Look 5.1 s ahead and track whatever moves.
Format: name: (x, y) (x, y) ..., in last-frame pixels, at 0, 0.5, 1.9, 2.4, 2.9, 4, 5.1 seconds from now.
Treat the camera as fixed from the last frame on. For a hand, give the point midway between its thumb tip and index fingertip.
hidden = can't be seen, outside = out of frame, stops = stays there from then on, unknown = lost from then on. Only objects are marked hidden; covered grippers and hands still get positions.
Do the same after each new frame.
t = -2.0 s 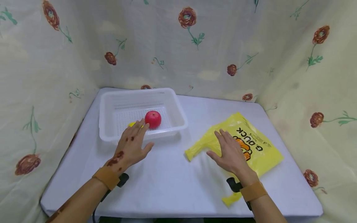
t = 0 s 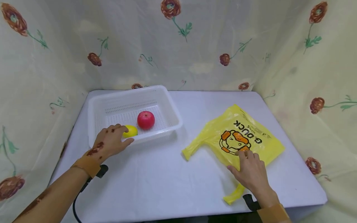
yellow plastic bag with duck print: (236, 142) (236, 142) (232, 142) (231, 143) (231, 143) (230, 145) (227, 147)
left hand: (141, 135) (140, 140) (146, 150) stops
right hand: (235, 157) (237, 159) (235, 157) (234, 156) (234, 157) (230, 161) (229, 163)

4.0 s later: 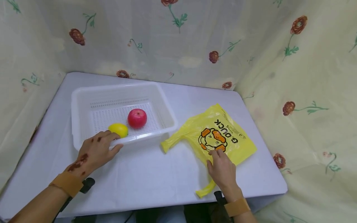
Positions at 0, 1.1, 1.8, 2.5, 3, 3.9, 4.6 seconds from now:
left hand: (132, 141) (131, 141) (133, 127) (134, 111) (140, 111) (149, 112) (152, 116)

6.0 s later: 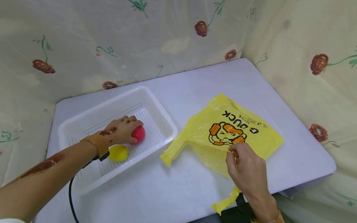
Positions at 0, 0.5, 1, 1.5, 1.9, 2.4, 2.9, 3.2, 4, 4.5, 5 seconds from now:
red apple: (137, 134) (135, 133) (132, 127) (127, 129) (127, 134) (132, 140) (143, 150) (149, 153) (165, 165) (180, 169) (189, 167)
yellow plastic bag with duck print: (226, 136) (227, 137) (226, 138) (226, 139) (226, 141) (226, 144) (223, 145) (222, 146) (218, 148) (212, 149) (211, 150)
left hand: (148, 133) (147, 132) (143, 126) (138, 128) (139, 132) (144, 140) (156, 149) (161, 153) (177, 163) (192, 165) (201, 162)
right hand: (234, 149) (234, 149) (231, 147) (232, 146) (232, 147) (233, 148) (231, 150) (232, 150) (232, 148) (227, 147) (226, 148)

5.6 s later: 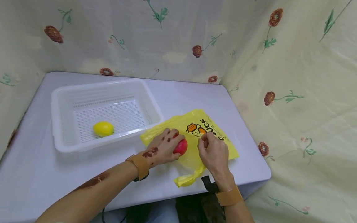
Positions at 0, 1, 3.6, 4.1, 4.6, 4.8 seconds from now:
red apple: (180, 146) (186, 143) hidden hidden hidden hidden
left hand: (189, 144) (195, 137) (187, 143) unknown

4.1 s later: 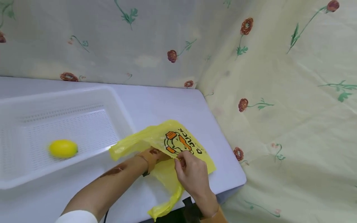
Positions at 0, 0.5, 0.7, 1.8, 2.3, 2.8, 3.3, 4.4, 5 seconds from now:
yellow plastic bag with duck print: (173, 149) (173, 153) (172, 153) (167, 154) stops
right hand: (183, 157) (185, 155) (185, 153) (181, 151) (176, 149) (175, 149) (179, 150) (187, 144) (194, 137)

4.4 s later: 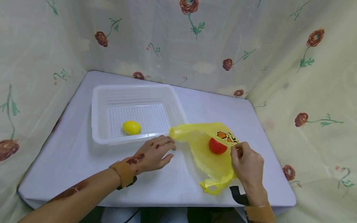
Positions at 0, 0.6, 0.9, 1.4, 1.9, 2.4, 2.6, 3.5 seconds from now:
left hand: (181, 150) (180, 148) (178, 146) (172, 140) (169, 133) (161, 124) (158, 122) (151, 119)
right hand: (238, 146) (247, 140) (250, 140) (246, 139) (245, 140) (243, 142) (243, 142) (244, 146)

